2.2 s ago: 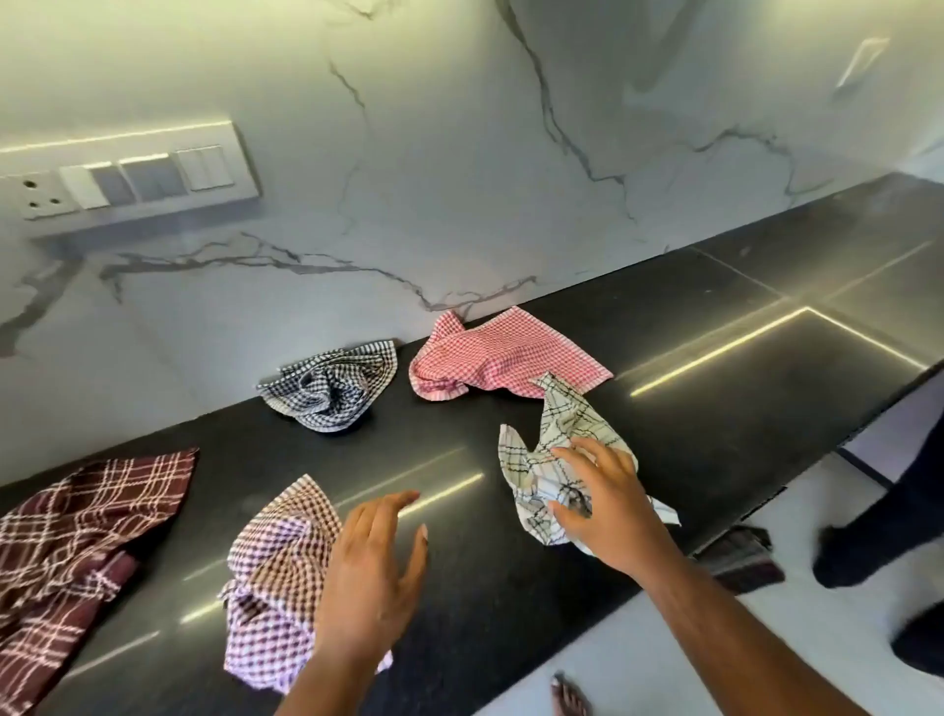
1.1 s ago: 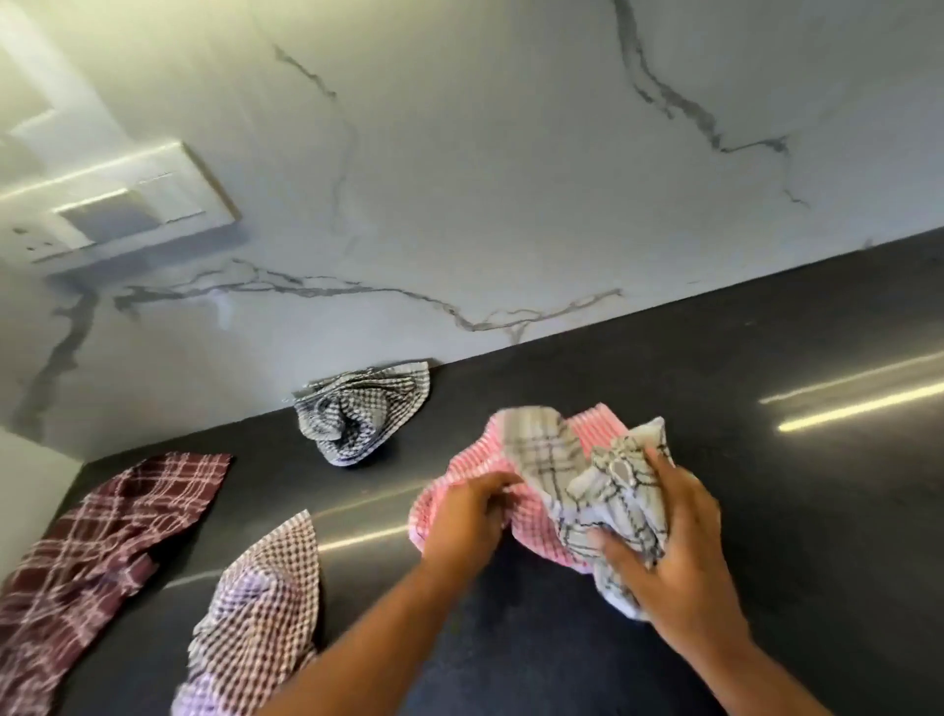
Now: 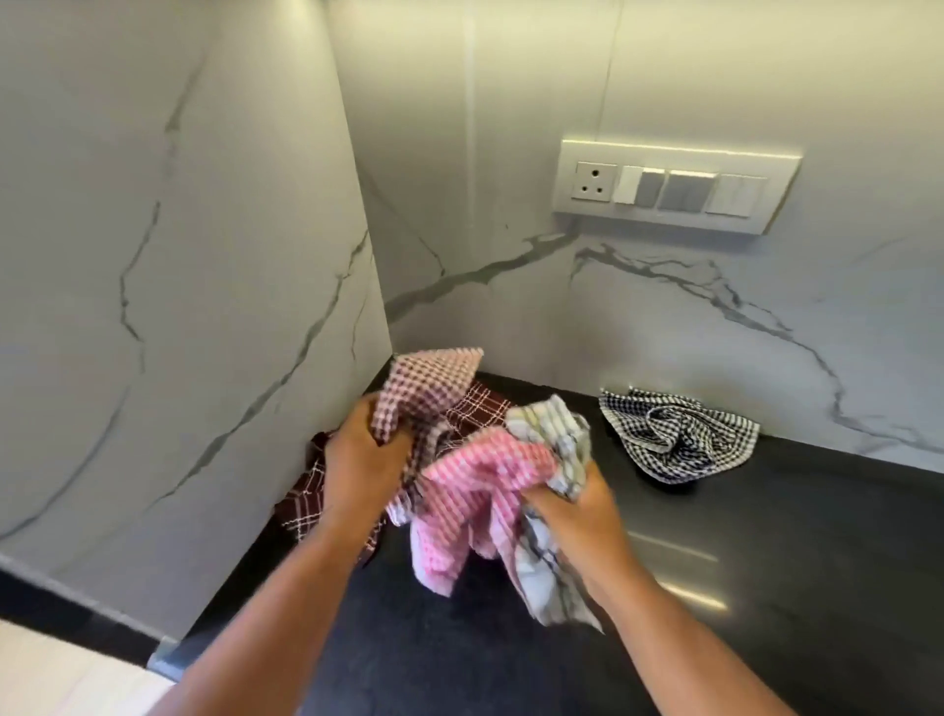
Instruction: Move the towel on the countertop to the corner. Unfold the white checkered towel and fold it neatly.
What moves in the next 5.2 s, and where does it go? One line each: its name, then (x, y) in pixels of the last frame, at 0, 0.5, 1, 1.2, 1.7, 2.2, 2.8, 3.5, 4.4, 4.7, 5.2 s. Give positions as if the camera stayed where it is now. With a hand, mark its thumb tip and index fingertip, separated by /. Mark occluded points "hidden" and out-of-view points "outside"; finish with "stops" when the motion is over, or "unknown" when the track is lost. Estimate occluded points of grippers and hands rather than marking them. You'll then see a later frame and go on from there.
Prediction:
white checkered towel: (553, 495) (433, 463) (433, 463) (433, 463) (417, 446) (411, 414) (410, 390) (591, 548) outside (837, 584) outside
pink checkered towel: (472, 495) (365, 472) (366, 468) (369, 468) (373, 450) (374, 435) (413, 443) stops
brown and white gingham towel: (420, 396) (346, 403) (346, 403) (346, 403) (326, 421) (329, 419) (329, 429) stops
black and white gingham towel: (679, 435) (679, 435) (580, 406) (451, 362) (403, 381) (394, 365) (401, 374) stops
maroon plaid towel: (413, 458) (413, 458) (413, 458) (413, 458) (477, 405) (469, 384) (370, 505) stops
left hand: (409, 425)/(391, 398) (359, 508)/(340, 452) (396, 518)/(352, 447) (395, 513)/(358, 453) (401, 481)/(368, 443) (404, 466)/(371, 430) (406, 462)/(376, 432) (582, 504)/(570, 442) (668, 489)/(699, 464) (751, 455)/(707, 462) (757, 242)/(751, 245)
right hand: (513, 486)/(536, 453) (590, 448)/(600, 416) (571, 421)/(576, 391) (451, 407)/(439, 378) (408, 455)/(418, 400) (406, 425)/(417, 374) (444, 386)/(437, 385) (614, 451)/(602, 455) outside outside outside

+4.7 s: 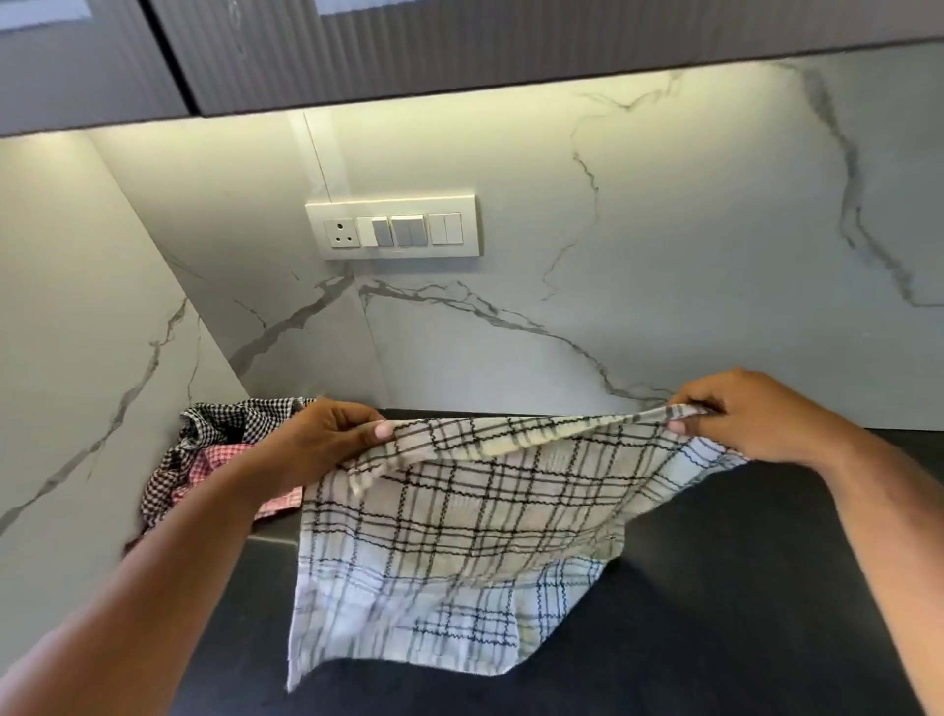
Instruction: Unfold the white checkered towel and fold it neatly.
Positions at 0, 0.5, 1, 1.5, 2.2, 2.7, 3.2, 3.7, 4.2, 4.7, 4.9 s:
white checkered towel: (479, 524) (493, 309) (474, 510) (470, 535) (462, 559) (488, 572) (488, 572) (488, 571) (482, 559) (471, 605) (475, 594)
left hand: (399, 435)/(394, 448) (331, 277)/(337, 279) (368, 553)/(380, 536) (354, 616)/(362, 583) (326, 591)/(322, 563) (415, 678)/(406, 598) outside outside/(411, 703) (340, 666)/(355, 648) (317, 668)/(322, 658) (329, 586)/(331, 575)
right hand: (670, 435)/(672, 433) (758, 260)/(740, 234) (644, 615)/(614, 590) (609, 664)/(604, 646) (551, 624)/(575, 600) (547, 679)/(572, 609) outside outside (626, 707)/(606, 684) (662, 710)/(657, 695) (670, 635)/(663, 622)

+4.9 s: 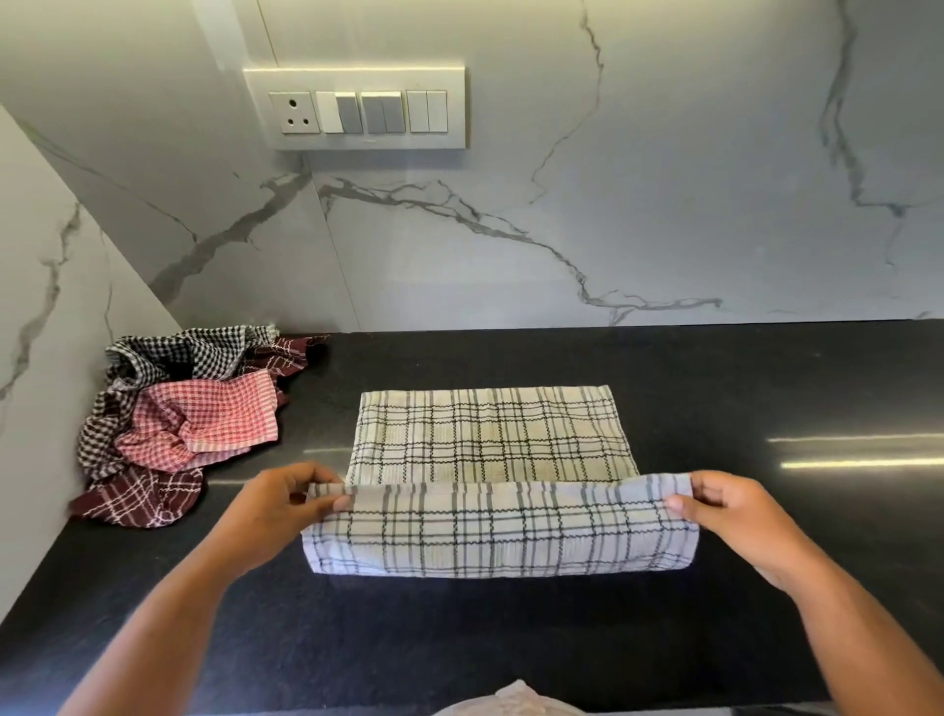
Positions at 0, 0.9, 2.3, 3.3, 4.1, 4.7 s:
white checkered towel: (497, 495) (491, 443) (499, 488) (541, 497) (493, 498) (442, 496)
left hand: (348, 507)/(347, 497) (364, 377)/(372, 375) (527, 555)/(497, 490) (554, 563)/(521, 498) (431, 477)/(431, 462) (378, 493)/(376, 460)
right hand: (670, 504)/(663, 495) (613, 386)/(609, 377) (632, 520)/(643, 474) (675, 529)/(694, 529) (581, 474)/(571, 439) (382, 569)/(366, 551)

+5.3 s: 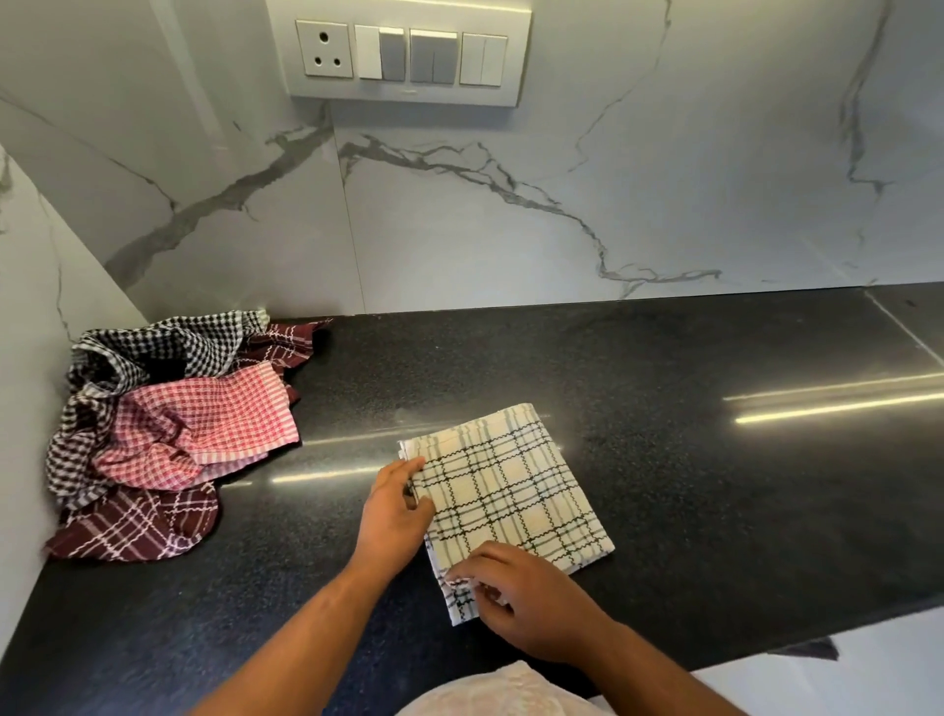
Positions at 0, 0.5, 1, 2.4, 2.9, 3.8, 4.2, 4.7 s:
white checkered towel: (501, 499) (499, 506) (502, 511) (516, 506) (508, 490) (522, 519) (696, 508) (883, 477)
left hand: (424, 502)/(422, 457) (422, 513)/(387, 484) (419, 540)/(395, 537) (448, 548)/(443, 529) (431, 465)/(419, 493) (467, 497)/(436, 490) (624, 451)/(615, 435) (785, 409)/(781, 405)
right hand: (472, 590)/(447, 573) (586, 509)/(581, 485) (595, 520)/(594, 491) (601, 537)/(588, 529) (575, 492)/(569, 492) (574, 543)/(587, 504) (719, 542)/(717, 535) (874, 530)/(882, 540)

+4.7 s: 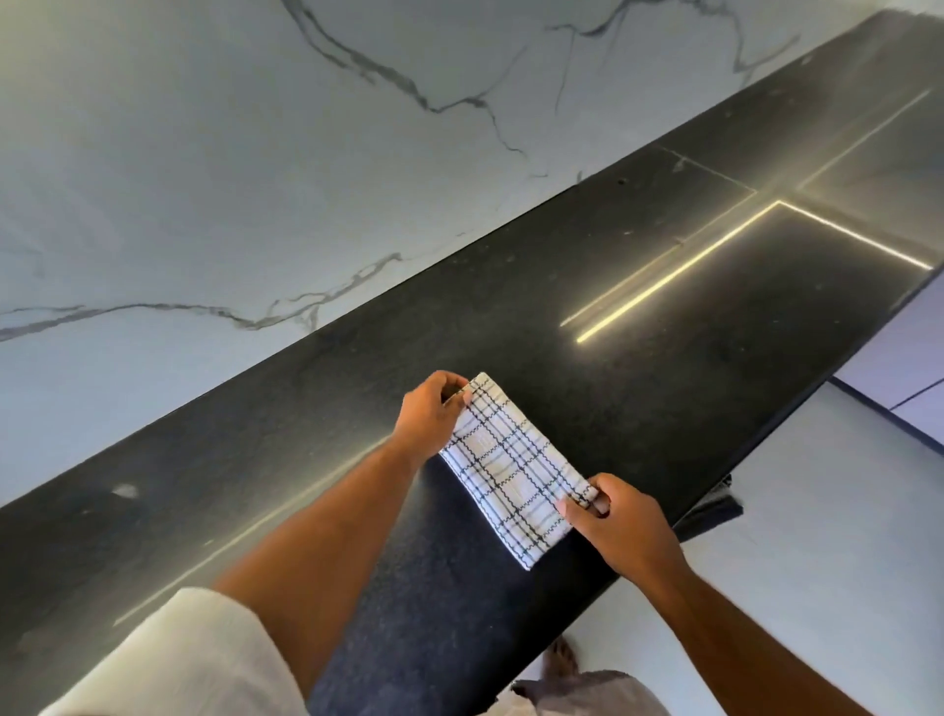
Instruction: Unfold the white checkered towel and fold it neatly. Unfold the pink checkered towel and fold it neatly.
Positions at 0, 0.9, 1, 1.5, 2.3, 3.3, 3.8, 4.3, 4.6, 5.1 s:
white checkered towel: (513, 468) (476, 474) stops
pink checkered towel: outside outside outside outside outside (61, 658) (51, 687) (168, 635) (197, 610) (183, 620)
left hand: (468, 396)/(466, 391) (205, 608)/(186, 574) (116, 680)/(97, 645) outside outside outside outside (76, 496)/(69, 451) (168, 655)/(123, 608) outside
right hand: (562, 503)/(578, 506) (306, 573)/(308, 501) (247, 620)/(247, 546) outside outside outside (210, 616)/(217, 604) (294, 648)/(306, 667) (331, 652)/(343, 666) (304, 647)/(311, 651)

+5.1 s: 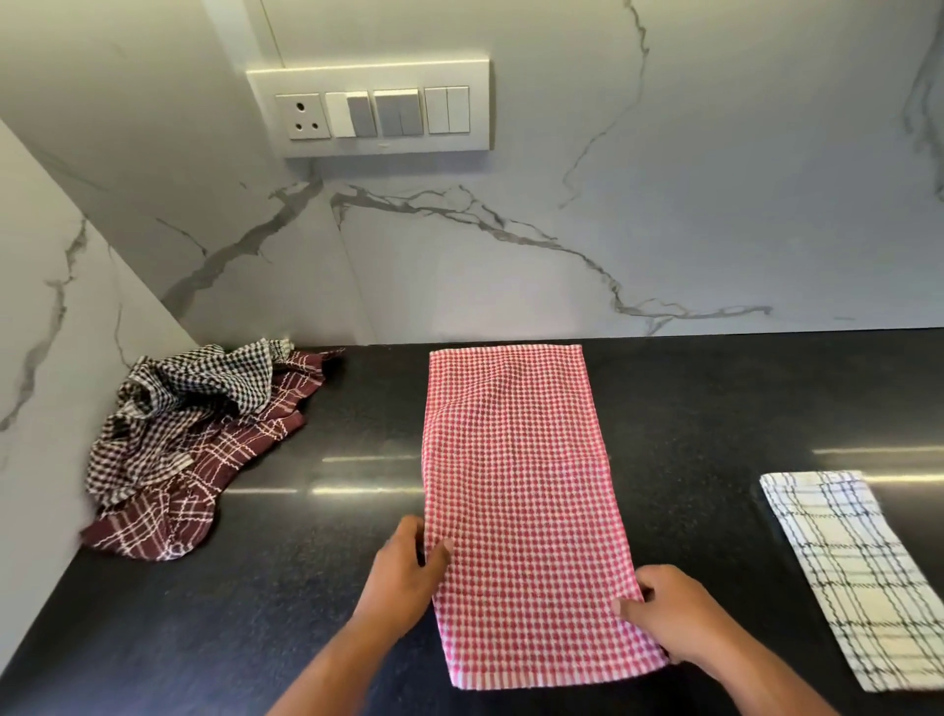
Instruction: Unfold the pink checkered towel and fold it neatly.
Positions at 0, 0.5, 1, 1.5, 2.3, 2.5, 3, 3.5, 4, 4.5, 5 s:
pink checkered towel: (524, 509) (517, 527) (518, 522) (518, 522) (517, 494) (524, 529) (520, 541) (511, 513) (513, 515) (507, 504) (520, 509)
left hand: (448, 544)/(436, 537) (435, 596)/(401, 548) (478, 554)/(445, 472) (489, 628)/(485, 590) (425, 629)/(430, 612) (412, 620)/(417, 605) (405, 521)/(411, 500) (416, 445)/(419, 439) (422, 446)/(418, 433) (526, 570)/(500, 502) (503, 583)/(488, 508)
right hand: (614, 601)/(616, 608) (630, 621)/(645, 628) (568, 509)/(580, 456) (603, 640)/(590, 613) (637, 623)/(626, 604) (632, 612)/(622, 598) (625, 510)/(616, 489) (590, 436)/(586, 435) (591, 435)/(594, 428) (544, 555)/(549, 496) (555, 598)/(572, 544)

